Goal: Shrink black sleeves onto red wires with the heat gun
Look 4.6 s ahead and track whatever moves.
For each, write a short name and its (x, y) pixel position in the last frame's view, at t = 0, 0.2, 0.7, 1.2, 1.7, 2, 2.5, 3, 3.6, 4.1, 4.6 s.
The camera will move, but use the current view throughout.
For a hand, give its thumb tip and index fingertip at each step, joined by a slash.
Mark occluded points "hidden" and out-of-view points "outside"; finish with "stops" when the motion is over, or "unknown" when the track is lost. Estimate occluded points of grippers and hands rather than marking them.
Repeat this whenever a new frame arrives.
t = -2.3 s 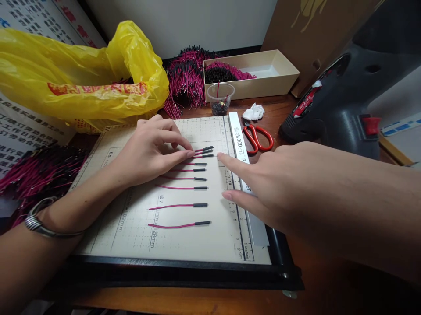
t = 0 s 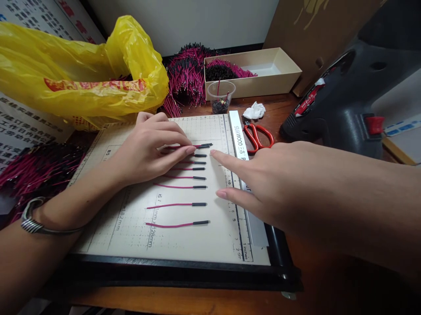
left hand: (193, 147)/(190, 155) (191, 142)/(188, 152) (197, 141)/(192, 145) (196, 143)/(194, 146) (197, 144)/(194, 146) (197, 145)/(195, 148) stops
right hand: (222, 187)/(216, 159) (219, 185)/(214, 153) (213, 177)/(214, 145) (213, 176)/(215, 148) (211, 180)/(213, 149) (212, 182)/(213, 150) (212, 179)/(217, 153) (211, 178)/(214, 151) (215, 177)/(218, 152) (215, 180)/(215, 150) (215, 180)/(212, 151)

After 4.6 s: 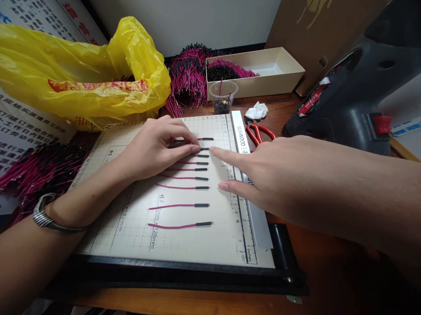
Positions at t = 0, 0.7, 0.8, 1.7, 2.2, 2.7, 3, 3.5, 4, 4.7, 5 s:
left hand: (200, 146)/(197, 150) (197, 136)/(194, 139) (198, 138)/(195, 139) (202, 138)/(199, 142) (204, 138)/(200, 142) (204, 138)/(200, 142) (204, 137)/(200, 142) (201, 138)/(197, 142) (200, 139)/(194, 143) stops
right hand: (218, 181)/(215, 151) (218, 179)/(220, 144) (219, 179)/(219, 142) (216, 183)/(216, 141) (214, 182)/(214, 140) (212, 182)/(214, 139) (212, 184)/(213, 139) (214, 183)/(214, 140) (212, 181)/(212, 139) stops

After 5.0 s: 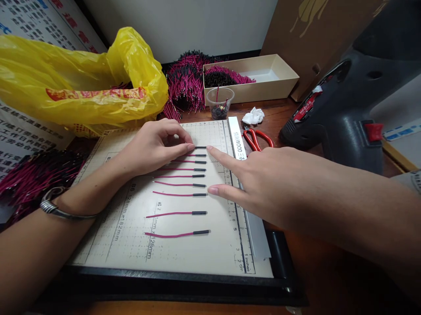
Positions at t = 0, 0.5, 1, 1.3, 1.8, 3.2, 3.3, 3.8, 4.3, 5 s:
right hand: (207, 186)/(206, 143) (209, 187)/(209, 146) (208, 185)/(210, 146) (207, 189)/(209, 145) (208, 189)/(211, 146) (212, 196)/(212, 153) (213, 198)/(212, 155) (214, 183)/(211, 144) (214, 184)/(212, 146) (218, 193)/(214, 153)

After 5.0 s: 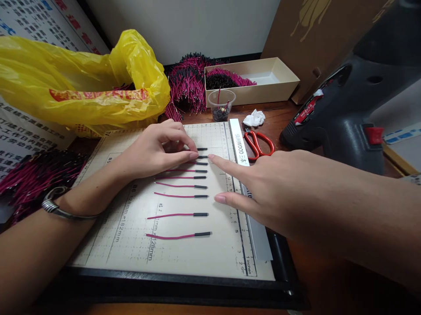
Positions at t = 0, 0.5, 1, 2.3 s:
right hand: (219, 195)/(215, 154) (218, 194)/(212, 162) (218, 194)/(211, 157) (223, 201)/(214, 163)

